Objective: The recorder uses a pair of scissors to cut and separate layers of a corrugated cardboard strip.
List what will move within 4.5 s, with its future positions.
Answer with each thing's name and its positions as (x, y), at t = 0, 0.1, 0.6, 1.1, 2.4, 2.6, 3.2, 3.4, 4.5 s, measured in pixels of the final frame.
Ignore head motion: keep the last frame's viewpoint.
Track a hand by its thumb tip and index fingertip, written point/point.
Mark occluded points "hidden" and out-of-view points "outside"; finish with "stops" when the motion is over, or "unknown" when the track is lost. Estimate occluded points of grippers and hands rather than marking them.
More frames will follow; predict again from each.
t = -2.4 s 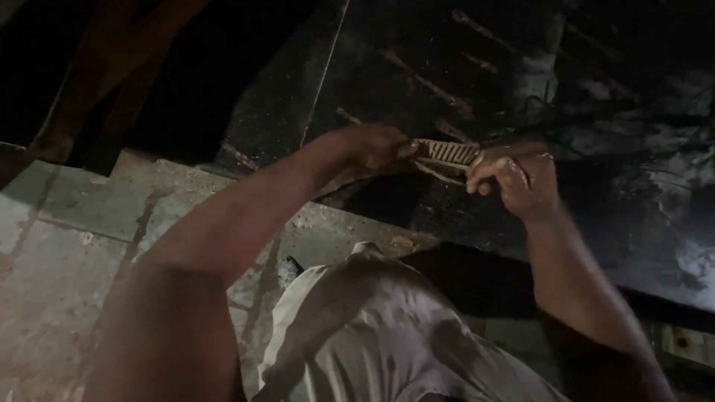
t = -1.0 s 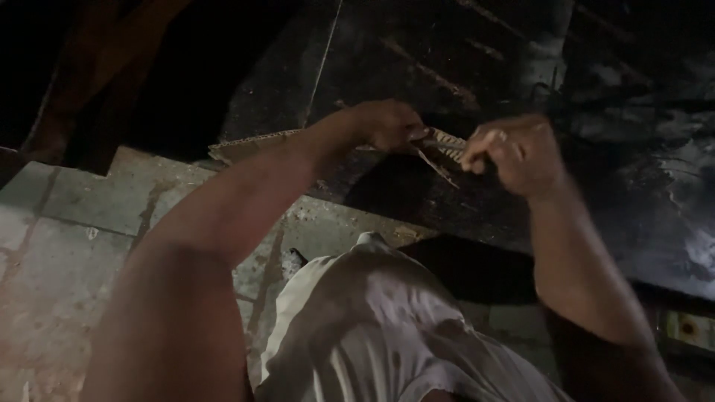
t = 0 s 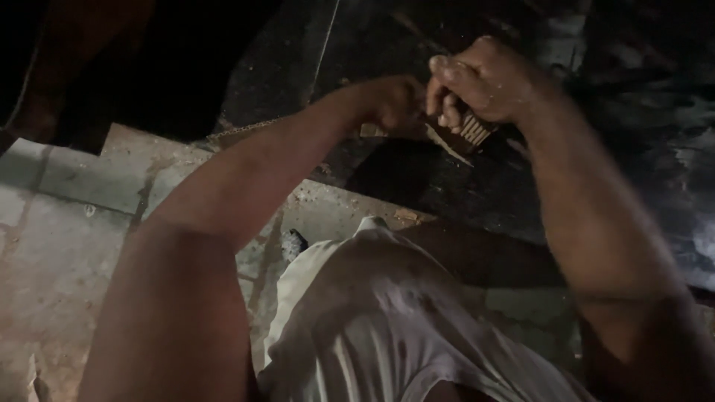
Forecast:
corrugated cardboard strip: (371, 130) (372, 128) (377, 130) (384, 133) (379, 134) (400, 143) (387, 132) (386, 130) (400, 127)
metal scissors: (438, 117) (437, 118) (440, 119) (429, 166) (426, 141) (432, 190) (455, 133) (468, 113) (479, 130)
left hand: (430, 134)/(424, 125) (436, 132)/(429, 120) (433, 135)/(429, 114) (435, 107)/(425, 111) (418, 131)/(417, 137) (420, 125)/(414, 125) (407, 139)/(427, 122) (415, 123)/(428, 113) (429, 120)/(425, 109)
right hand: (434, 57)/(436, 104) (426, 57)/(428, 104) (432, 48)/(429, 103) (418, 204)/(413, 201) (432, 155)/(426, 169) (408, 226)/(409, 218) (471, 104)/(454, 131) (466, 63)/(456, 109) (468, 121)/(459, 128)

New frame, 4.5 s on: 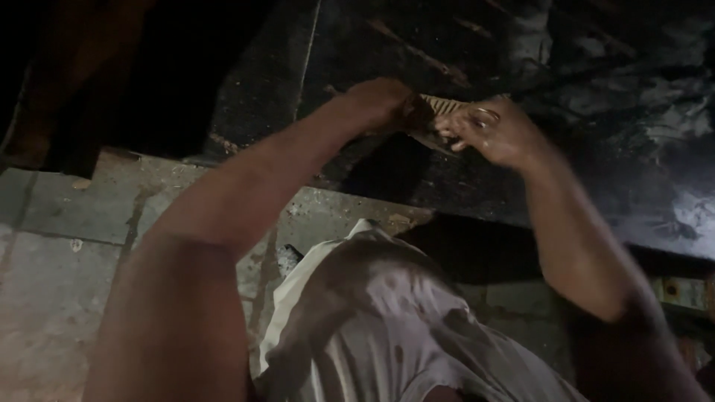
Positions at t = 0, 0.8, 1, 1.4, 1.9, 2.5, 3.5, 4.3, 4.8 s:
corrugated cardboard strip: (385, 128) (399, 131) (388, 125) (396, 123) (396, 123) (392, 122) (394, 135) (393, 130) (402, 128)
metal scissors: (460, 123) (425, 180) (438, 162) (456, 143) (444, 106) (419, 97) (430, 118) (401, 165) (453, 141)
left hand: (412, 119)/(408, 109) (401, 104)/(401, 98) (406, 105)/(405, 94) (391, 117)/(387, 104) (391, 128)/(390, 118) (395, 114)/(391, 115) (392, 128)/(396, 127) (392, 121)/(391, 117) (401, 115)/(390, 113)
right hand: (449, 115)/(442, 123) (420, 200)/(419, 184) (443, 183)/(431, 169) (455, 149)/(448, 140) (443, 112)/(434, 108) (407, 108)/(412, 102) (428, 123)/(419, 121) (417, 177)/(403, 164) (450, 148)/(440, 140)

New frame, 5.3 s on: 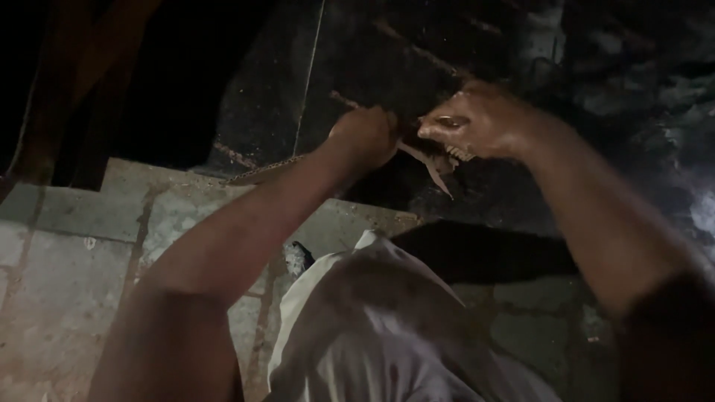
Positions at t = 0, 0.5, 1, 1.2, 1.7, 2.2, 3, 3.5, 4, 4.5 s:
corrugated cardboard strip: (402, 145) (395, 149) (404, 148) (406, 150) (400, 151) (401, 151) (396, 144) (390, 140) (369, 133) (388, 138)
metal scissors: (436, 123) (419, 136) (428, 182) (458, 163) (439, 139) (417, 161) (448, 140) (441, 126) (425, 111) (421, 133)
left hand: (398, 133)/(393, 126) (396, 135)/(392, 130) (404, 130)/(393, 129) (413, 130)/(407, 129) (397, 134)/(402, 130) (401, 142)/(398, 132) (395, 145)/(379, 149) (392, 132)/(383, 139) (391, 129)/(392, 118) (386, 131)/(385, 132)
right hand: (425, 134)/(430, 126) (410, 142)/(417, 137) (441, 200)/(428, 182) (458, 177)/(449, 164) (431, 146)/(433, 140) (415, 164)/(420, 157) (446, 149)/(444, 143) (436, 132)/(429, 129) (420, 125)/(418, 116) (418, 138)/(413, 135)

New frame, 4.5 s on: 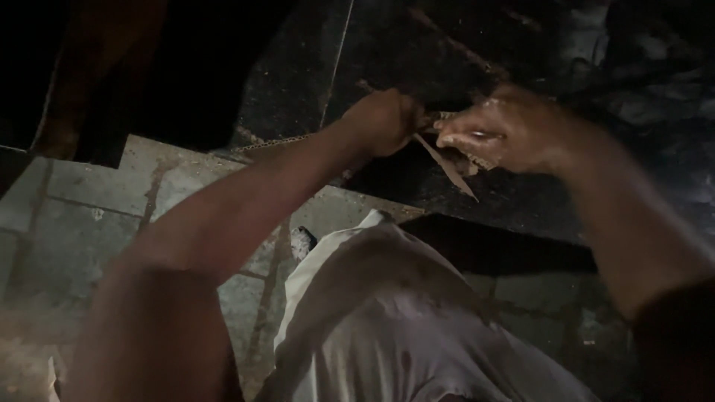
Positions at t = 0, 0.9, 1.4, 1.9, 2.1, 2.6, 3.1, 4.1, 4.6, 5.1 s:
corrugated cardboard strip: (416, 134) (415, 127) (417, 137) (417, 142) (404, 142) (418, 138) (418, 164) (420, 136) (383, 123) (388, 130)
metal scissors: (456, 134) (434, 177) (467, 117) (445, 121) (432, 133) (450, 183) (444, 150) (479, 165) (480, 159) (485, 169)
left hand: (415, 127)/(412, 127) (421, 111)/(416, 109) (413, 135)/(414, 131) (412, 130)/(405, 128) (418, 134)/(415, 126) (420, 125)/(413, 121) (409, 151)/(412, 139) (430, 126)/(424, 120) (446, 120)/(432, 117) (437, 135)/(437, 128)
right hand: (454, 140)/(446, 135) (429, 199)/(428, 184) (460, 130)/(457, 123) (433, 137)/(435, 128) (426, 150)/(428, 144) (453, 198)/(444, 185) (432, 161)/(434, 153) (467, 176)/(456, 164) (481, 166)/(473, 160) (489, 179)/(479, 176)

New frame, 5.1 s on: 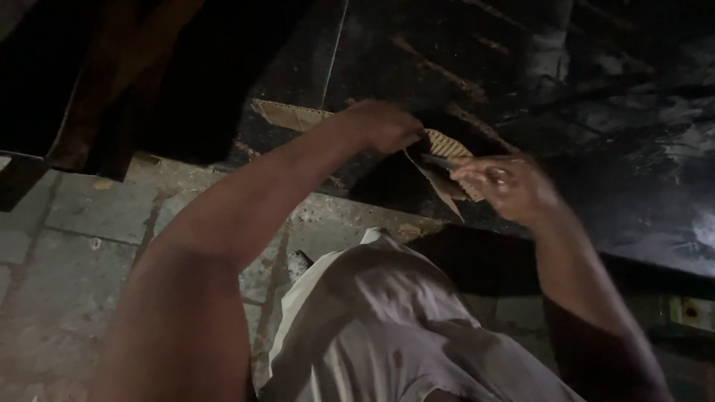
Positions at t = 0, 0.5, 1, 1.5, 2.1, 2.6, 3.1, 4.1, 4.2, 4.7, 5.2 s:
metal scissors: (464, 169) (473, 159) (473, 133) (411, 187) (452, 167) (447, 127) (416, 182) (424, 174) (407, 191) (435, 175) (420, 120)
left hand: (418, 140)/(419, 136) (433, 122)/(412, 135) (409, 152)/(416, 137) (423, 124)/(411, 133) (424, 135)/(410, 139) (414, 141)/(413, 145) (419, 132)/(414, 134) (414, 131)/(417, 136) (416, 126)/(413, 127) (402, 131)/(400, 122) (399, 123)/(395, 125)
right hand: (467, 177)/(459, 176) (474, 162)/(467, 162) (464, 134)/(455, 139) (419, 217)/(410, 205) (445, 173)/(438, 167) (437, 136)/(432, 135) (418, 200)/(407, 187) (416, 195)/(413, 184) (405, 222)/(405, 206) (440, 189)/(423, 172) (414, 128)/(412, 123)

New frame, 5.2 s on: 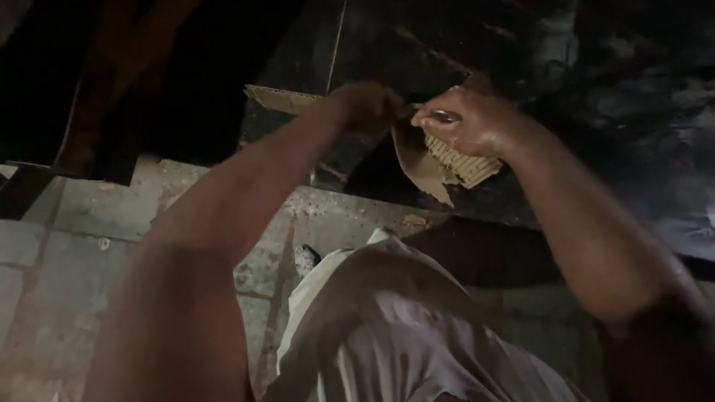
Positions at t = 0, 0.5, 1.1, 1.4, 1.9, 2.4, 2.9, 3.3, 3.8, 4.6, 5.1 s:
corrugated cardboard strip: (374, 123) (369, 122) (367, 123) (368, 125) (367, 124) (374, 128) (368, 130) (364, 133) (363, 127) (370, 153) (376, 156)
metal scissors: (427, 114) (415, 101) (437, 147) (450, 116) (427, 102) (395, 176) (426, 120) (410, 116) (398, 175) (449, 174) (439, 158)
left hand: (404, 117)/(400, 118) (393, 126)/(395, 123) (413, 109)/(396, 115) (403, 126)/(404, 116) (396, 127)/(398, 125) (400, 107)/(405, 96) (395, 118)/(379, 129) (386, 123)/(386, 126) (374, 127)/(403, 95) (417, 149)/(406, 152) (415, 149)/(411, 152)
right hand: (421, 123)/(418, 118) (409, 112)/(405, 113) (430, 164)/(419, 148) (439, 130)/(431, 125) (416, 107)/(408, 108) (403, 187)/(398, 177) (420, 133)/(406, 122) (407, 126)/(399, 115) (405, 179)/(392, 142) (448, 184)/(442, 170) (436, 166)/(436, 158)

